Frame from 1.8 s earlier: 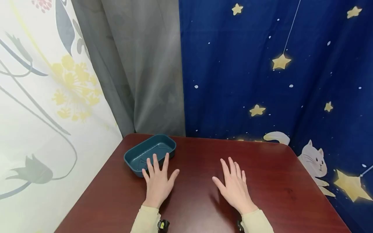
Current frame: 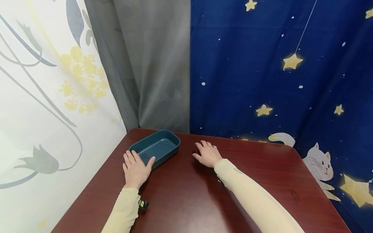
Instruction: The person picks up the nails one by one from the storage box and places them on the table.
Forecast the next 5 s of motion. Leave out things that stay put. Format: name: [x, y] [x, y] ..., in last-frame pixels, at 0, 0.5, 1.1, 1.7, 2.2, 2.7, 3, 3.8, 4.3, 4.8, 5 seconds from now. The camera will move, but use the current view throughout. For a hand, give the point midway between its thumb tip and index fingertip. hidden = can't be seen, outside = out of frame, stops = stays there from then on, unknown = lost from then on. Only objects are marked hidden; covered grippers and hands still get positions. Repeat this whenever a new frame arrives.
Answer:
teal plastic storage box: [154, 150] [158, 151] [165, 155] [168, 157] [173, 158] [184, 162] [191, 164] [204, 171] [206, 172] [207, 174] [208, 175]
left hand: [140, 155] [141, 157] [146, 159] unknown
right hand: [191, 149] [186, 147] [185, 146] [186, 148] [190, 151] [203, 156] [210, 160] [224, 169] [226, 172] [227, 173] [228, 174]

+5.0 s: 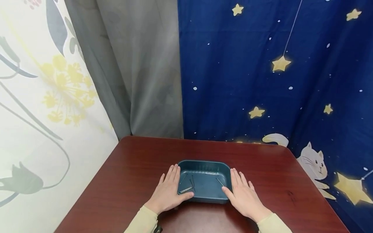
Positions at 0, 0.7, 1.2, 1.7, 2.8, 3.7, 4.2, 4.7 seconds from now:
thin silver nail: hidden hidden hidden [200, 191] [202, 186] [217, 174] [231, 171] [241, 173]
right hand: [224, 179] [210, 181] [199, 190] [198, 192] [202, 188] [218, 177] [232, 174] [242, 178]

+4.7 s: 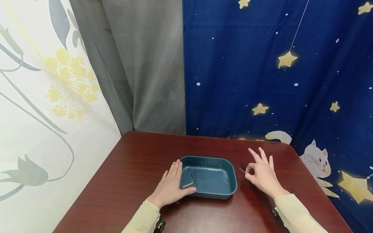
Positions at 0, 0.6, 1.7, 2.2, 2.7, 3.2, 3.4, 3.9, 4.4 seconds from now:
thin silver nail: [244, 171] [247, 180] [247, 183] stops
right hand: [245, 176] [248, 184] [245, 183] [238, 171] [222, 167] [216, 173] [216, 175] [216, 176] [217, 180]

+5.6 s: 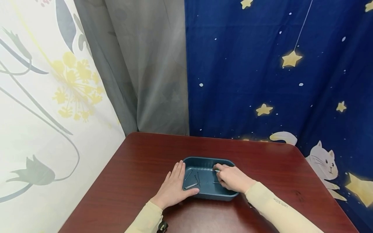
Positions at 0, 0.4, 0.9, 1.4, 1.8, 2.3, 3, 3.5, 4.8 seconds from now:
thin silver nail: [218, 183] [218, 180] [218, 171] [221, 169] [229, 165] [242, 166] [248, 173] [251, 180] [253, 182]
right hand: [217, 182] [218, 181] [220, 179] [223, 173] [231, 169] [243, 170] [251, 178] [254, 183] [244, 174]

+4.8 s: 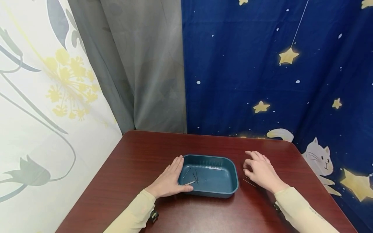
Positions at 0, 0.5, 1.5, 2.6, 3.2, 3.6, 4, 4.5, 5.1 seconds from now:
thin silver nail: hidden hidden hidden [216, 169] [214, 168] [217, 167] [220, 167] [229, 165] [240, 166]
right hand: [242, 171] [226, 168] [216, 171] [217, 172] [215, 172] [217, 171] [221, 172] [232, 170] [244, 171]

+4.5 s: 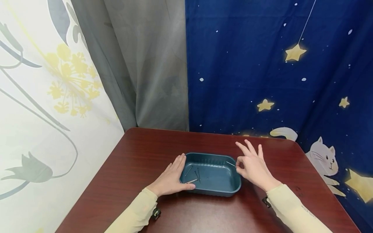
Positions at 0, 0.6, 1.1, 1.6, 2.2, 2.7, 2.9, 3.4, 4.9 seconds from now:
thin silver nail: [232, 164] [243, 166] [251, 169] [255, 173] [256, 175] [259, 177] stops
right hand: [235, 169] [247, 171] [254, 174] [260, 178] [260, 179] [254, 174] [247, 173] [232, 166] [227, 170]

